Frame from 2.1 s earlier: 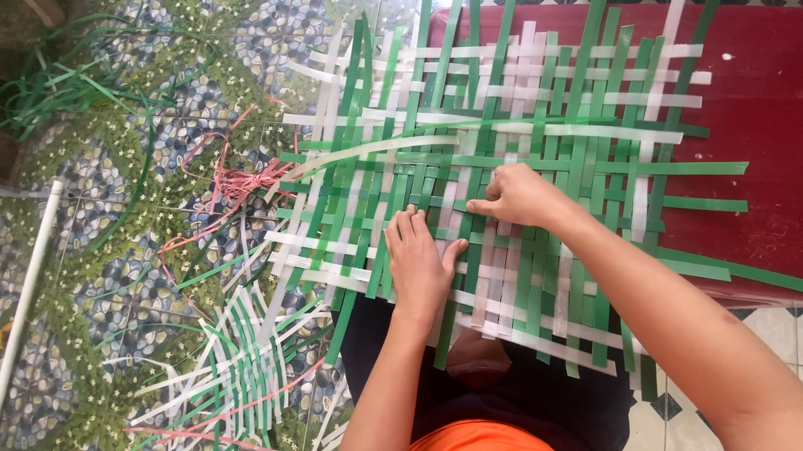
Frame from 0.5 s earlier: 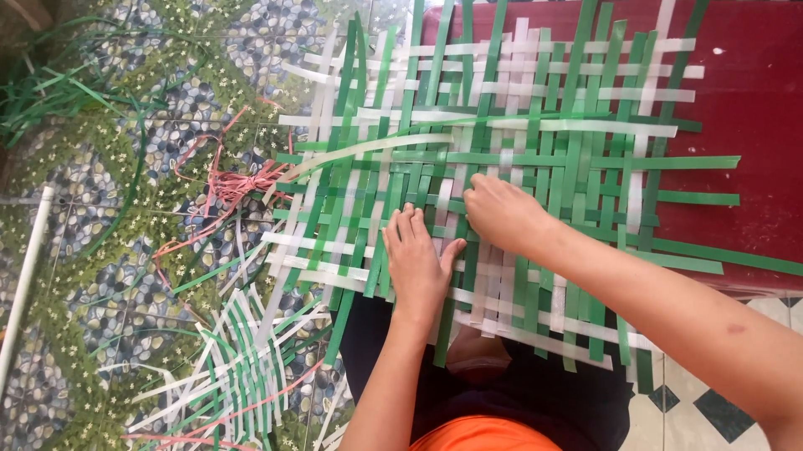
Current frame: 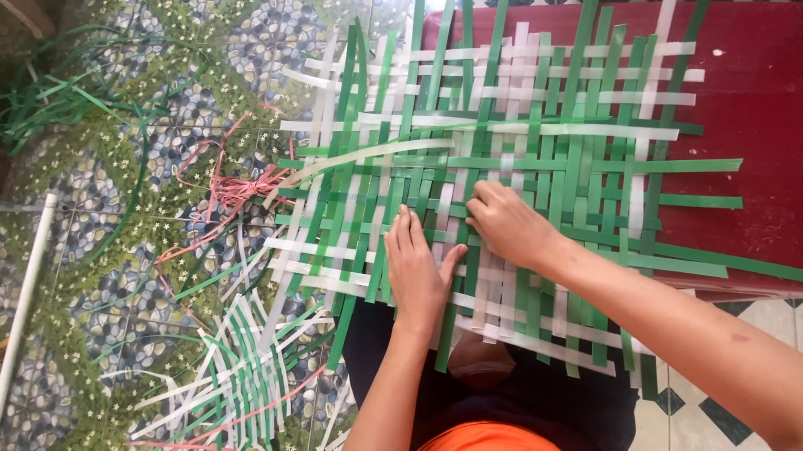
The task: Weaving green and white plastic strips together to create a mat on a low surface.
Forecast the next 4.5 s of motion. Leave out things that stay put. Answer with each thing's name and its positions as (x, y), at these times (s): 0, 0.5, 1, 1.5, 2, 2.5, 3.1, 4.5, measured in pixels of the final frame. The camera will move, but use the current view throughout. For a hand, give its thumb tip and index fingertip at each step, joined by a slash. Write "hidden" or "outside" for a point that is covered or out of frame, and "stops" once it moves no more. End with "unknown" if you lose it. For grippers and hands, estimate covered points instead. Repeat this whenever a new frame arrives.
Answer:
left hand: (468, 248)/(414, 215) (467, 247)/(414, 215) (440, 231)/(414, 215) (431, 222)/(413, 218) (416, 214)/(409, 215) (427, 210)/(414, 213) (427, 205)/(416, 211) (427, 215)/(417, 212)
right hand: (472, 219)/(482, 220) (460, 213)/(471, 213) (460, 216)/(471, 211) (462, 215)/(473, 211) (460, 216)/(475, 214) (468, 214)/(471, 214) (459, 214)/(461, 205) (461, 229)/(446, 209)

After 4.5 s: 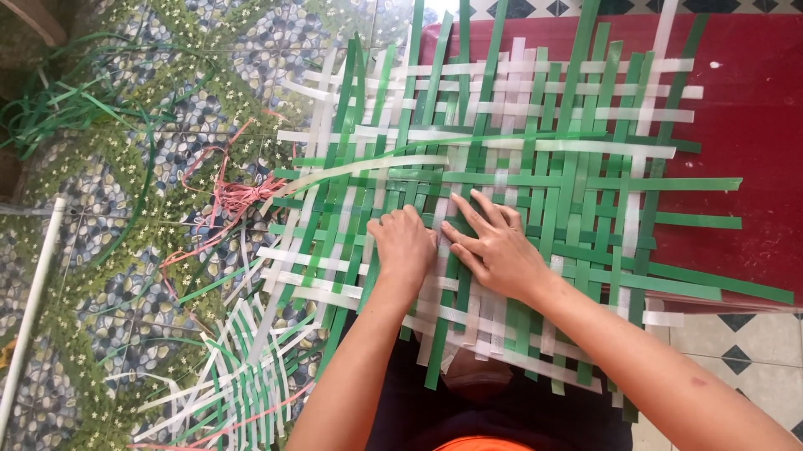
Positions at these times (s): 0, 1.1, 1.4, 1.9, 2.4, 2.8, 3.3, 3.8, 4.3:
green and white woven mat: (473, 200) (472, 203) (472, 205) (493, 199) (545, 194) stops
dark green plastic strip: (580, 252) (574, 254) (570, 255) (593, 239) (647, 240) stops
left hand: (422, 231)/(412, 228) (423, 238)/(388, 211) (430, 248)/(376, 212) (452, 259)/(400, 213) (507, 264)/(454, 210) (495, 261)/(457, 212) (496, 261)/(456, 211) (496, 264)/(457, 213) (495, 257)/(469, 201)
right hand: (452, 248)/(439, 228) (463, 240)/(454, 230) (453, 246)/(446, 234) (482, 242)/(467, 229) (548, 235)/(532, 227) (538, 240)/(522, 232) (539, 237)/(524, 221) (532, 243)/(515, 220) (535, 244)/(520, 220)

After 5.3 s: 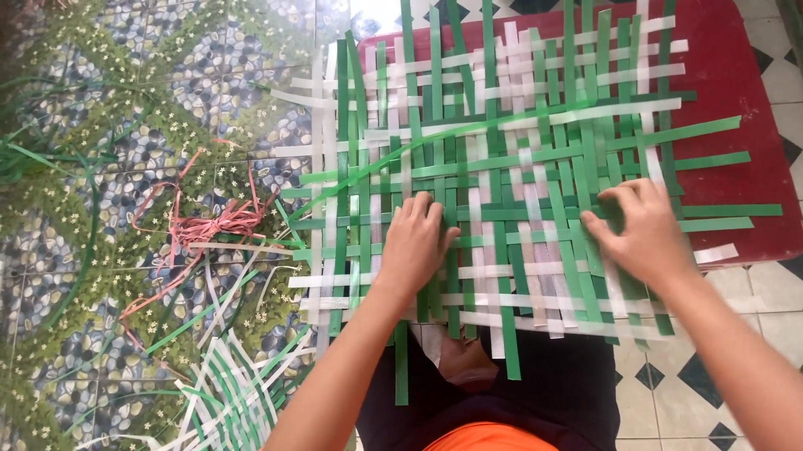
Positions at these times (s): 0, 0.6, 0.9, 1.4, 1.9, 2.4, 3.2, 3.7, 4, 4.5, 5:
dark green plastic strip: (552, 212) (553, 217) (554, 216) (532, 216) (543, 219) (541, 222) (538, 217) (520, 216) (521, 214) (520, 221) (525, 223)
left hand: (458, 230)/(436, 217) (487, 243)/(436, 216) (482, 241)/(434, 216) (500, 245)/(447, 208) (563, 269)/(538, 197) (558, 270)/(540, 202) (557, 269)/(540, 202) (488, 249)/(444, 209) (492, 250)/(439, 212) stops
right hand: (582, 219)/(599, 199) (571, 215)/(597, 212) (586, 206)/(598, 210) (699, 218)/(718, 205) (715, 216)/(724, 219) (726, 215)/(720, 215) (692, 215)/(687, 212) (697, 210)/(699, 206) (645, 249)/(685, 205) (659, 251)/(688, 215) (711, 235)/(721, 214)

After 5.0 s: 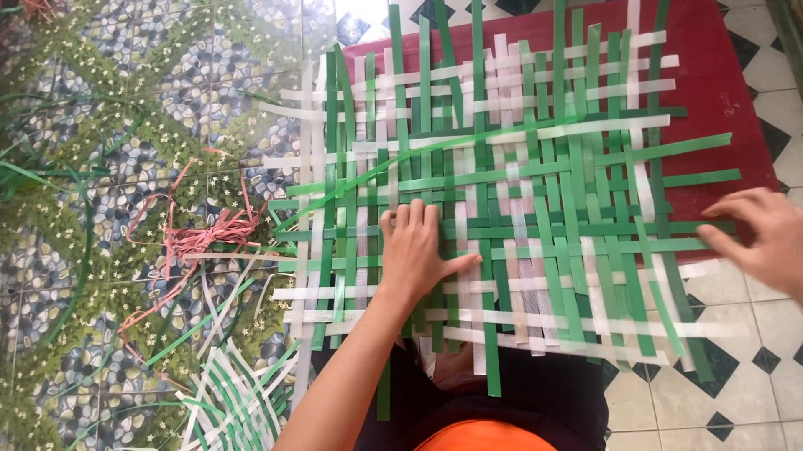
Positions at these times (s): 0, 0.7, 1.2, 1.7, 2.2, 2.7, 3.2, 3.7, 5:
dark green plastic strip: (512, 231) (480, 234) stops
left hand: (482, 258)/(429, 228) (590, 285)/(565, 210) (583, 283)/(565, 215) (586, 288)/(567, 215) (591, 287)/(570, 214) stops
right hand: (698, 235)/(707, 214) (701, 241)/(729, 244) (713, 245)/(720, 246) (727, 254)/(720, 253) (720, 251)/(714, 260) (745, 245)/(739, 245) (735, 238)/(735, 252) (730, 228)/(732, 234) (722, 232)/(718, 235)

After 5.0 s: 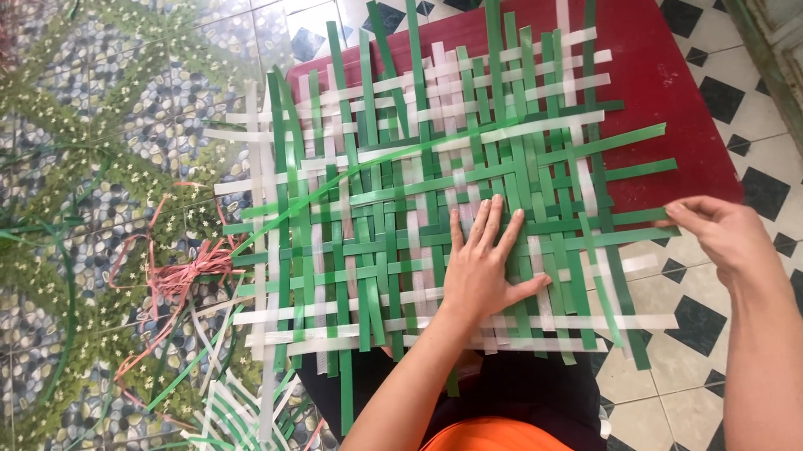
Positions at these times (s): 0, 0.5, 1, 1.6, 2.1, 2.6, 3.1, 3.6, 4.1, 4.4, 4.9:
left hand: (550, 279)/(522, 210) (550, 282)/(524, 211) (550, 276)/(527, 212) (347, 243)/(318, 261) (347, 240)/(330, 256) (345, 244)/(327, 258) (355, 257)/(327, 258) (438, 265)/(409, 219) (457, 266)/(412, 229) (457, 262)/(406, 242) (457, 260)/(408, 238)
right hand: (665, 206)/(663, 209) (662, 211)/(666, 214) (666, 207)/(673, 207) (664, 209)/(673, 208) (663, 210)/(672, 209) (663, 206)/(672, 203) (655, 211)/(659, 208) (652, 217)/(656, 218) (656, 212)/(661, 211) (652, 209)/(659, 208) (649, 200)/(651, 202)

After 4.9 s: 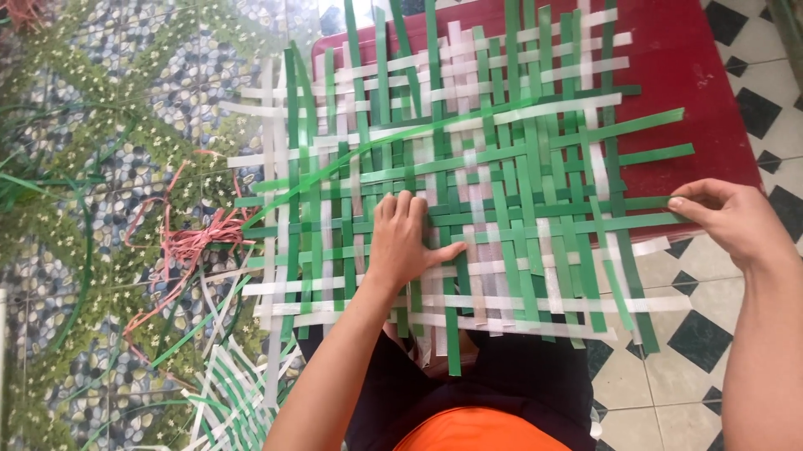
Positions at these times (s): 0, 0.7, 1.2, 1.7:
left hand: (465, 243)/(418, 217) (467, 246)/(438, 203) (465, 240)/(413, 217) (463, 238)/(414, 220)
right hand: (669, 202)/(670, 205) (633, 200)/(632, 204) stops

